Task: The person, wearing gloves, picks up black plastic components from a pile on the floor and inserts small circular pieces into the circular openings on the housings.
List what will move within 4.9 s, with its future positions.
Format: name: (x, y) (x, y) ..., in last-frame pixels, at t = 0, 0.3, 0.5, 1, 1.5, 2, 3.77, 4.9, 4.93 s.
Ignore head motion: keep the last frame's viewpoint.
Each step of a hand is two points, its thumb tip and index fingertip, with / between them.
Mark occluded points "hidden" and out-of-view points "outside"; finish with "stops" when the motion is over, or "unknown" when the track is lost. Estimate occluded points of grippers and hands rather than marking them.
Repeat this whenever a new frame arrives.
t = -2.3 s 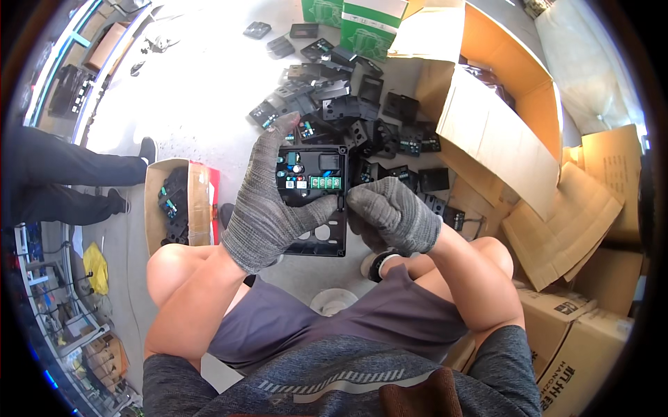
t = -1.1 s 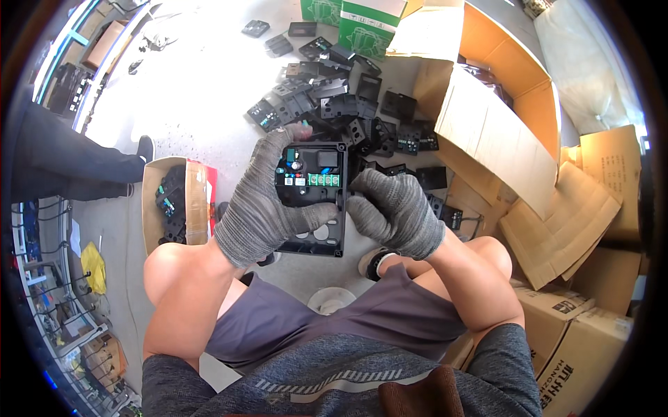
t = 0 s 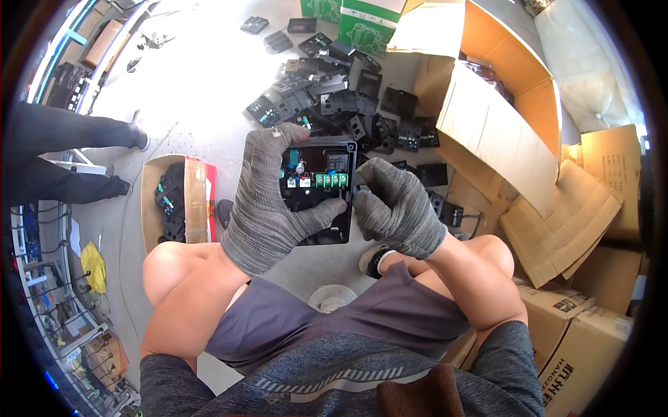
black plastic housing with circuit board: (316, 191) (322, 200) (328, 199) (204, 206) (242, 227) hidden hidden hidden hidden
black plastic housing with circuit board: hidden hidden hidden hidden (428, 224) (450, 213) (384, 259) (319, 234) (319, 235)
small black round cable gland: hidden hidden hidden hidden hidden hidden (395, 154) (336, 162) (334, 165)
left hand: (332, 205)/(298, 135) (338, 210)/(309, 150) (334, 213)/(314, 163) (230, 172)/(225, 165) (267, 193)/(263, 181) (360, 232)/(389, 212) (393, 177)/(393, 135) (340, 177)/(334, 152) (339, 177)/(334, 151)
right hand: (354, 193)/(356, 190) (351, 192)/(354, 205) (351, 194)/(353, 209) (349, 205)/(353, 175) (469, 133)/(469, 114) (470, 247)/(471, 243) (414, 165)/(405, 141) (356, 181)/(327, 131) (357, 180)/(327, 130)

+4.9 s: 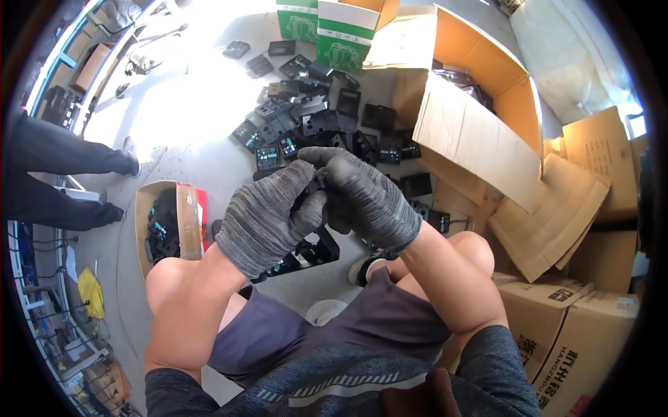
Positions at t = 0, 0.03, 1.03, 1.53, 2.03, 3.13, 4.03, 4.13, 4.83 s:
black plastic housing with circuit board: (301, 248) (300, 249) (302, 248) (302, 250) (305, 249) (276, 212) (168, 204) (168, 215) (196, 210)
small black round cable gland: (316, 182) (315, 185) (315, 186) (317, 184) (318, 188) hidden (97, 138) (97, 142) hidden
left hand: (320, 196)/(314, 173) (320, 196)/(314, 172) (320, 194)/(315, 171) (316, 195)/(316, 168) (317, 198)/(312, 175) (265, 136)/(255, 133) (104, 167)/(103, 152) (100, 161)/(109, 155) (144, 153)/(142, 137)
right hand: (335, 199)/(307, 154) (336, 198)/(307, 153) (330, 181)/(301, 163) (336, 175)/(307, 167) (331, 170)/(320, 184) (347, 173)/(338, 170) (307, 162)/(305, 157) (303, 163)/(305, 159) (290, 156)/(291, 157)

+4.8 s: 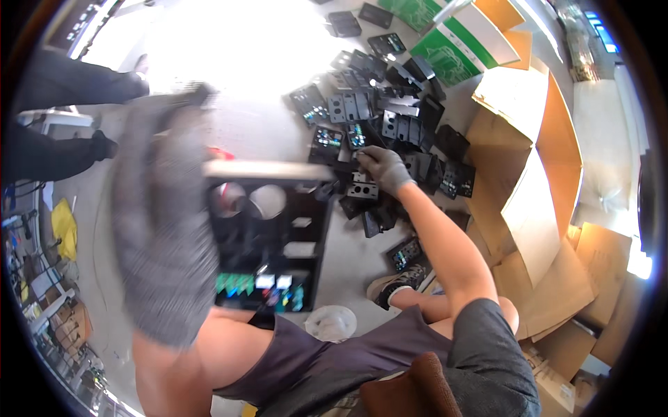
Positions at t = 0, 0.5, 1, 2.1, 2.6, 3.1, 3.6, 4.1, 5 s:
black plastic housing with circuit board: (261, 238) (361, 299) (398, 257) (448, 261) (439, 281) (443, 288) (430, 286) (413, 278) (420, 284)
small black round cable gland: hidden hidden hidden hidden hidden (500, 261) (465, 269) (459, 284) (455, 285)
left hand: (197, 151)/(198, 110) (403, 208)/(395, 191) (418, 166)/(393, 148) (464, 245)/(443, 228) (454, 256)/(436, 242) (447, 284)/(446, 255) (446, 286)/(445, 214) (436, 274)/(428, 220) (438, 278)/(442, 216)
right hand: (357, 154)/(355, 153) (498, 248)/(465, 237) (449, 249)/(431, 245) (465, 248)/(473, 236) (469, 261)/(479, 243) (503, 262)/(504, 259) (482, 267)/(471, 260) (461, 293)/(465, 276) (462, 285)/(449, 279)

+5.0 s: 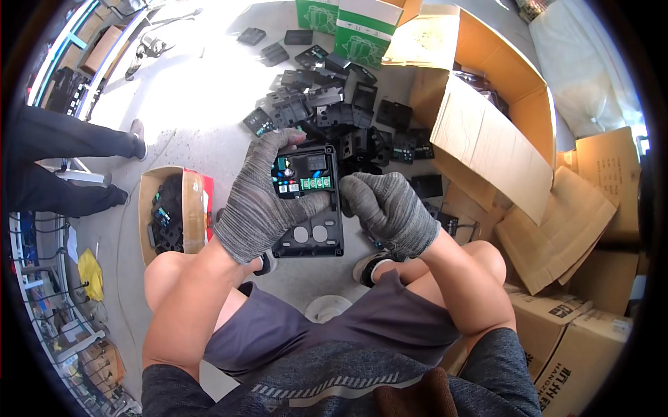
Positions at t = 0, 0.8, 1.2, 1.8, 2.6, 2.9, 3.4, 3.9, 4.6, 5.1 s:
black plastic housing with circuit board: (306, 200) (300, 195) (307, 202) (305, 197) (309, 202) (311, 205) (308, 214) (164, 212) hidden hidden
left hand: (324, 192)/(299, 137) (316, 190)/(291, 131) (323, 209)/(304, 140) (324, 202)/(298, 139) (327, 207)/(306, 139) (330, 214)/(312, 147) (316, 221)/(307, 169) (155, 198)/(158, 203) (342, 227)/(339, 210) (349, 234)/(343, 232)
right hand: (341, 188)/(342, 194) (347, 202)/(343, 180) (345, 206)/(344, 182) (346, 205)/(348, 184) (347, 206)/(345, 193) (345, 200)/(345, 212) (333, 204)/(332, 222) (364, 186)/(369, 154) (455, 251)/(455, 244) (410, 275)/(412, 269)

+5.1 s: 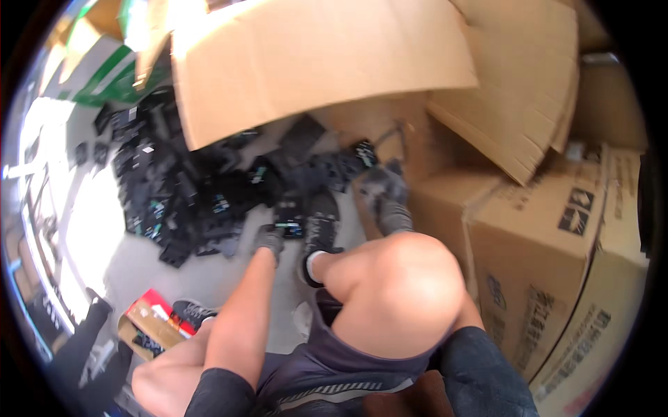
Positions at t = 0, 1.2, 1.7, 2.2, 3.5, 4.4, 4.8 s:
black plastic housing with circuit board: (289, 217) (230, 274) (163, 409) (172, 398) (152, 390) (157, 392) (158, 391)
small black round cable gland: hidden hidden hidden (112, 357) (123, 334) stops
left hand: (280, 224)/(277, 223) (226, 251)/(233, 235) (139, 351)/(148, 330) (127, 358)/(99, 338) (134, 339)/(109, 325) (141, 341)/(112, 320) (141, 340)/(113, 320)
right hand: (362, 225)/(362, 214) (379, 187)/(382, 187) (384, 160)/(387, 161) (108, 375)/(106, 348) (123, 341)/(117, 314) (117, 336)/(119, 317) (104, 323)/(112, 326)

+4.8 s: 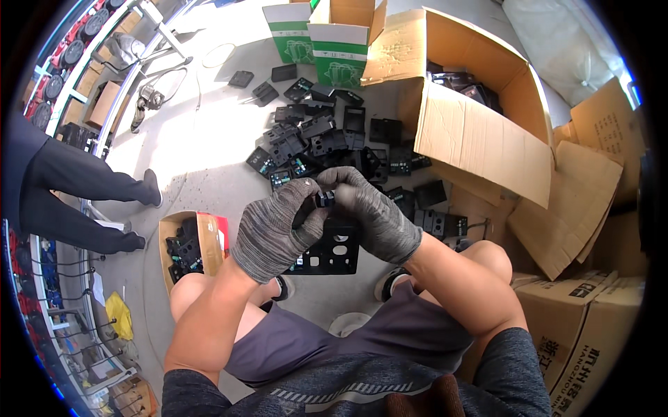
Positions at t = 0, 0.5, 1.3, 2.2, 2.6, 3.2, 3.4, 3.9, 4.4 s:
black plastic housing with circuit board: (323, 250) (321, 252) (318, 257) (316, 250) (324, 267) (312, 258) (301, 216) (289, 208) (274, 203)
left hand: (323, 213)/(315, 183) (320, 213)/(312, 187) (321, 218)/(313, 195) (301, 186)/(307, 196) (314, 201)/(318, 199) (314, 194)/(314, 195) (280, 169)/(272, 148) (301, 194)/(271, 167) (289, 191)/(253, 147)
right hand: (344, 172)/(322, 183) (328, 190)/(319, 196) (331, 199)/(327, 196) (330, 226)/(330, 216) (331, 236)/(322, 221) (324, 247)/(330, 236) (317, 214)/(327, 220) (313, 212)/(318, 223) (323, 207)/(320, 172)

